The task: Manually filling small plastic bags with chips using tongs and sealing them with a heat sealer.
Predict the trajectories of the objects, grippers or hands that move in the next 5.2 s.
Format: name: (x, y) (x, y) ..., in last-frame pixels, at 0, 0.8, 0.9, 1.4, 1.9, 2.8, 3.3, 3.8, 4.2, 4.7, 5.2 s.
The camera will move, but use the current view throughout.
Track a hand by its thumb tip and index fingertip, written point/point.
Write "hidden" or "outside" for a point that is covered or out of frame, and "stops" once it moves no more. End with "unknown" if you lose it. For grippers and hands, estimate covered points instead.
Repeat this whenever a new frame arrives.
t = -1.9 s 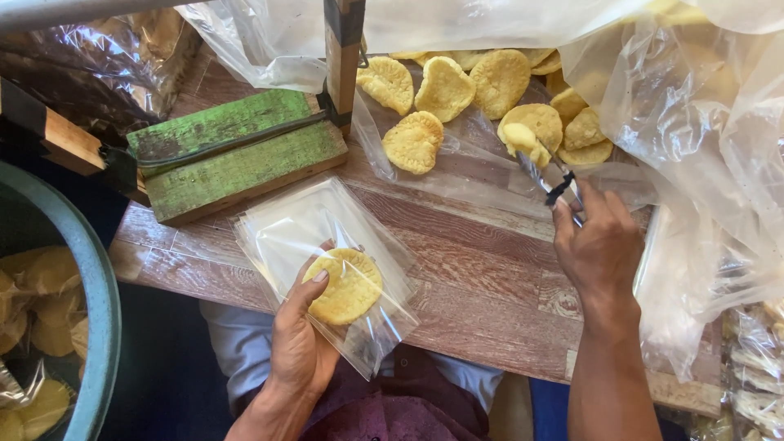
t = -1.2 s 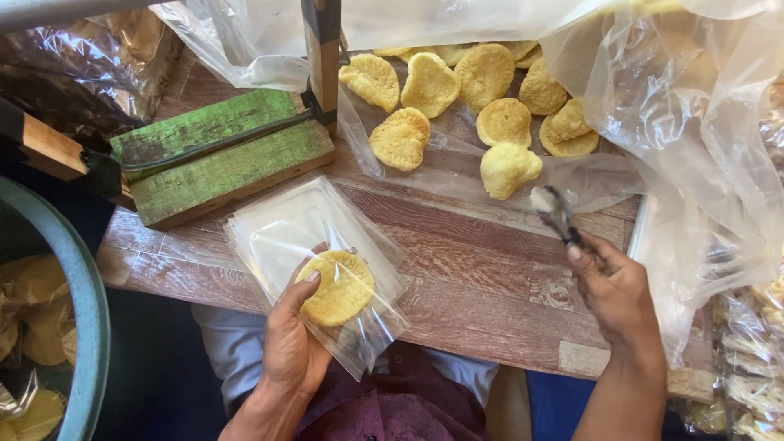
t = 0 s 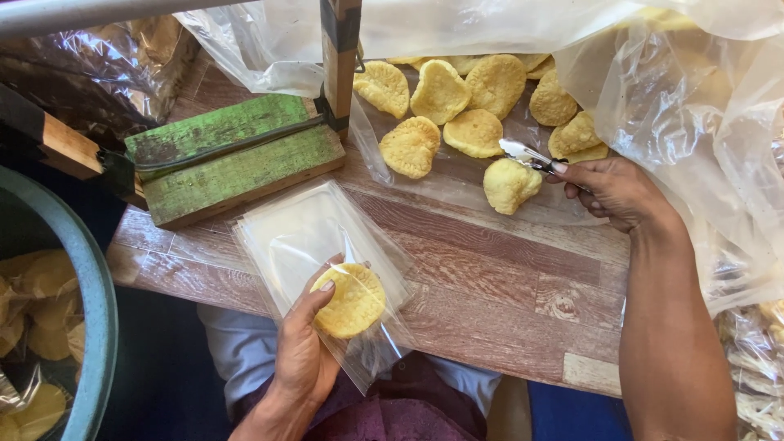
metal tongs: (537, 159) (522, 148) (515, 148) (542, 150) (549, 361) (478, 330) (506, 311) (471, 321) (470, 315) (441, 319) (431, 315)
small clear plastic bag with chips: (350, 306) (355, 308) (354, 309) (343, 291) (342, 257) (315, 241) (288, 230) (291, 233) (290, 235) (320, 245) (342, 255)
flat round yellow chip: (473, 134) (465, 125) (464, 126) (493, 122) (464, 308) (407, 292) (429, 273) (417, 279) (420, 269) (390, 286) (387, 281)
left hand: (331, 288)/(340, 258) (334, 290)/(347, 257) (333, 289)/(346, 258) (298, 262)/(329, 237) (276, 232)/(342, 218) (283, 231)/(318, 212) (261, 232)/(294, 205) (267, 245)/(297, 211) (267, 249)/(297, 211) (287, 258)/(313, 214) (354, 285)/(365, 254)
right hand: (558, 173)/(552, 180) (535, 156)/(546, 175) (529, 153)/(550, 173) (563, 178)/(559, 178) (554, 369)/(568, 341) (513, 343)/(518, 329) (522, 339)/(523, 306) (491, 356)/(482, 334) (485, 351)/(476, 334) (459, 351)/(445, 342) (447, 343)/(438, 352)

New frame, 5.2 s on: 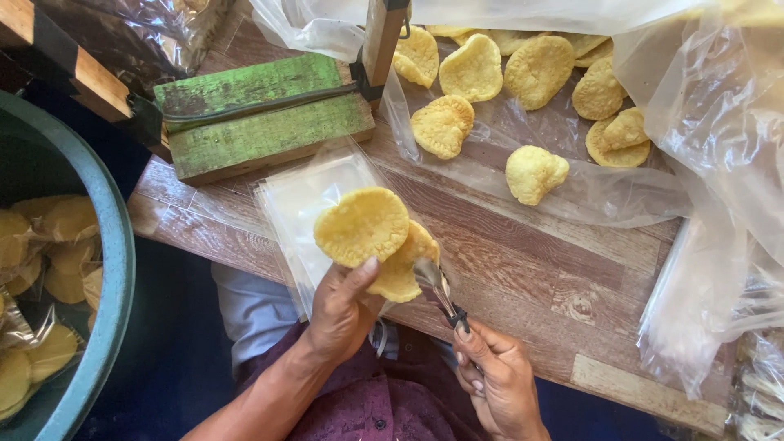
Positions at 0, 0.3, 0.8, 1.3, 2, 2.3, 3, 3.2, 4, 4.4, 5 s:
metal tongs: (446, 301) (443, 299) (435, 295) (423, 288) (629, 194) (551, 142) (610, 60) (593, 55) (584, 133) (587, 122) (535, 313)
small clear plastic bag with chips: (364, 230) (366, 230) (365, 234) (353, 228) (346, 237) (353, 240) (353, 250) (355, 255) (365, 260) (356, 245) (340, 215)
flat round yellow chip: (404, 262) (396, 258) (390, 260) (382, 252) (363, 248) (374, 256) (371, 265) (373, 270) (383, 275) (376, 260) (361, 224)
large round yellow chip: (538, 70) (538, 70) (538, 70) (538, 70) (538, 70) (538, 70) (538, 70) (538, 70) (542, 86) (549, 76) (496, 264)
left hand: (375, 262)/(387, 232) (372, 282)/(391, 238) (342, 235)/(349, 207) (349, 237)/(347, 210) (318, 225)/(326, 203) (327, 232)/(340, 208) (325, 238)/(341, 214) (329, 242)/(346, 219) (341, 246)/(356, 225) (318, 232)/(338, 208) (281, 216)/(308, 181)
right hand: (460, 331)/(449, 339) (456, 328)/(442, 332) (448, 328)/(433, 331) (439, 323)/(427, 308) (619, 223)/(638, 209) (556, 163)/(571, 160) (604, 75)/(625, 60) (604, 76)/(625, 62) (588, 150)/(606, 135) (592, 136)/(598, 128) (555, 342)/(540, 359)

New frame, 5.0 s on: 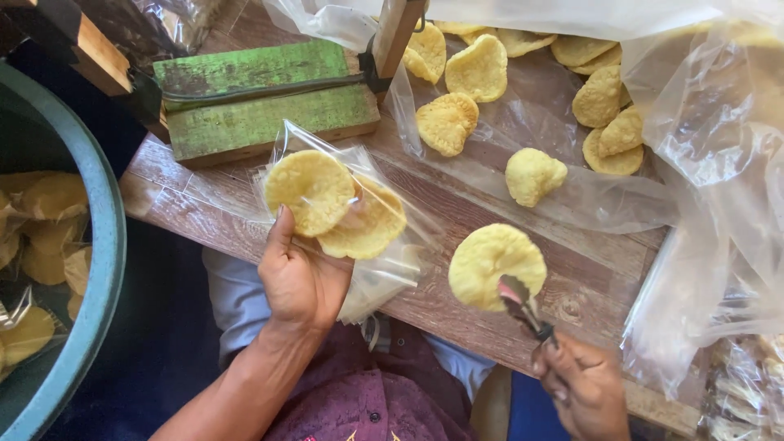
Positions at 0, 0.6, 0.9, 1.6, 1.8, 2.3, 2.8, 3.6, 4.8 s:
metal tongs: (530, 317) (490, 317) (478, 318) (470, 322) (470, 324) (472, 312) (469, 306) (451, 298) (570, 172)
small clear plastic bag with chips: (345, 211) (351, 212) (346, 210) (346, 213) (346, 213) (359, 218) (367, 219) (378, 227) (397, 253)
flat round yellow chip: (366, 220) (369, 220) (365, 219) (365, 227) (364, 226) (376, 233) (381, 234) (390, 214) (396, 226)
large round yellow chip: (496, 267) (460, 267) (449, 271) (435, 283) (435, 287) (438, 271) (437, 261) (417, 252) (401, 261)
left hand: (286, 209)/(314, 174) (292, 211)/(318, 176) (285, 212)/(312, 177) (289, 209)/(313, 178) (286, 209)/(311, 177) (306, 207)/(331, 178) (314, 209)/(340, 183) (364, 230)/(376, 202) (370, 244)/(389, 215)
right hand: (549, 346)/(534, 362) (506, 345)/(494, 367) (499, 345)/(473, 338) (492, 344)/(486, 373) (492, 347)/(490, 377) (492, 339)/(470, 326) (487, 335)/(469, 316) (471, 327)/(456, 312) (564, 193)/(583, 181)

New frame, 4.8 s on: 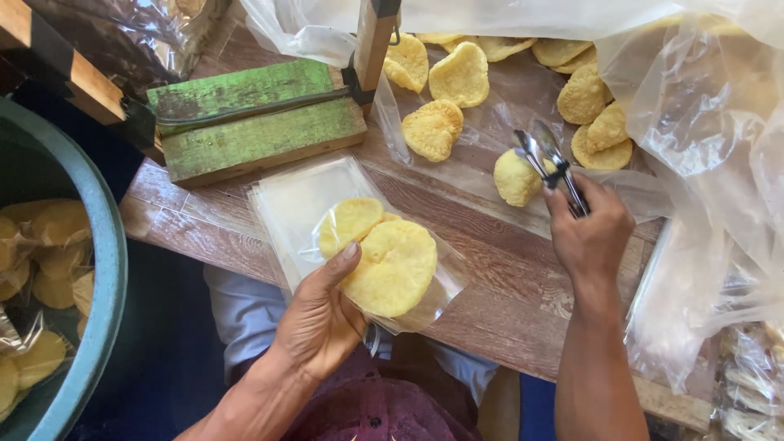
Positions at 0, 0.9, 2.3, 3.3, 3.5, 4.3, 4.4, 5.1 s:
metal tongs: (554, 172) (579, 192) stops
small clear plastic bag with chips: (385, 258) (399, 285) (399, 243) (397, 243) (403, 239) (409, 227) (410, 225) (379, 277)
large round yellow chip: (392, 267) (398, 280) (401, 238) (404, 235) (405, 231) (414, 211) (415, 209) (379, 272)
left hand: (356, 251)/(377, 223) (357, 248)/(413, 248) (334, 249)/(414, 289) (376, 217)/(381, 202) (382, 211)/(387, 206) (389, 179)/(393, 175) (387, 177)/(392, 175) (310, 240)/(396, 261)
right hand: (550, 192)/(569, 179) (472, 305)/(475, 257) (470, 224)/(466, 219) (463, 216)/(461, 216) (471, 213)/(469, 212) (491, 203)/(480, 175) (492, 206)/(475, 169) (446, 280)/(454, 272)

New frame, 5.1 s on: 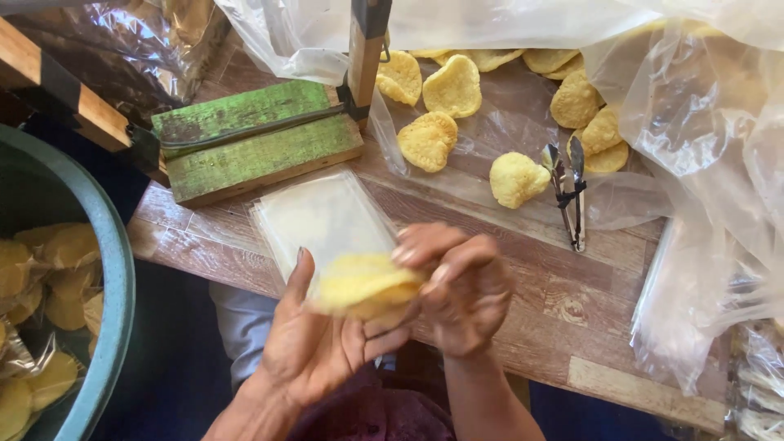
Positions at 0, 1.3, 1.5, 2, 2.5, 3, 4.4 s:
metal tongs: (570, 192) (477, 319) (457, 312) (435, 299) (478, 303) (576, 179) (544, 208)
small clear plastic bag with chips: (368, 285) (327, 233) (329, 233) (321, 235) (311, 232) (322, 244) (344, 268)
flat round yellow chip: hidden (319, 216) (327, 212) (329, 219) (332, 240) (331, 246) (343, 274)
large round yellow chip: (368, 281) (354, 247) (356, 250) (360, 257) (410, 257) (537, 125) (519, 134)
left hand: (301, 251)/(388, 269) (285, 227)/(292, 196) (287, 231)/(297, 195) (291, 240)/(295, 204) (277, 234)/(283, 203) (265, 234)/(299, 210) (280, 246)/(331, 224)
right hand: (429, 285)/(436, 277) (494, 344)/(476, 303) (466, 338)/(460, 296) (437, 319)/(433, 292) (486, 325)/(475, 309) (572, 202)/(575, 206) (554, 225)/(546, 224)

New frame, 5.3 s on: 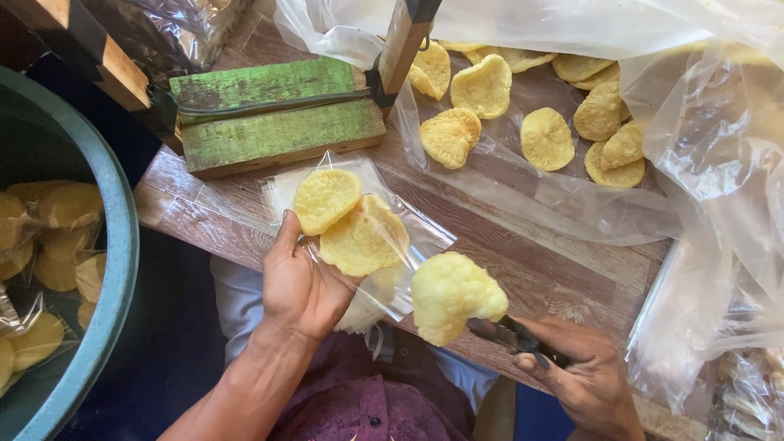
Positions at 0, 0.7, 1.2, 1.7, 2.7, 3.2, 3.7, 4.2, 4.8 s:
metal tongs: (517, 338) (470, 312) (449, 298) (474, 308) (565, 223) stops
small clear plastic bag with chips: (361, 233) (370, 237) (371, 233) (367, 226) (432, 294) (459, 274) (449, 276) (445, 279) (440, 275)
puffy curled yellow chip: (453, 295) (422, 272) (404, 256) (392, 245) (429, 286) (456, 271) (451, 269) (451, 270) (446, 266)
flat round yellow chip: (364, 236) (372, 244) (381, 230) (361, 236) hidden hidden hidden hidden hidden
left hand: (292, 210)/(345, 190) (312, 213)/(353, 189) (338, 230)/(371, 206) (378, 242)/(368, 202) (408, 254)/(439, 255) (382, 243)/(448, 286) (396, 293)/(371, 230) (428, 252)/(421, 231) (405, 227)/(405, 232)
right hand: (516, 358)/(506, 320) (467, 331)/(457, 298) (447, 322)/(445, 289) (474, 335)/(463, 292) (485, 334)/(474, 316) (531, 271)/(529, 275) (529, 259)/(538, 239) (512, 263)/(509, 259) (517, 254)/(512, 255)

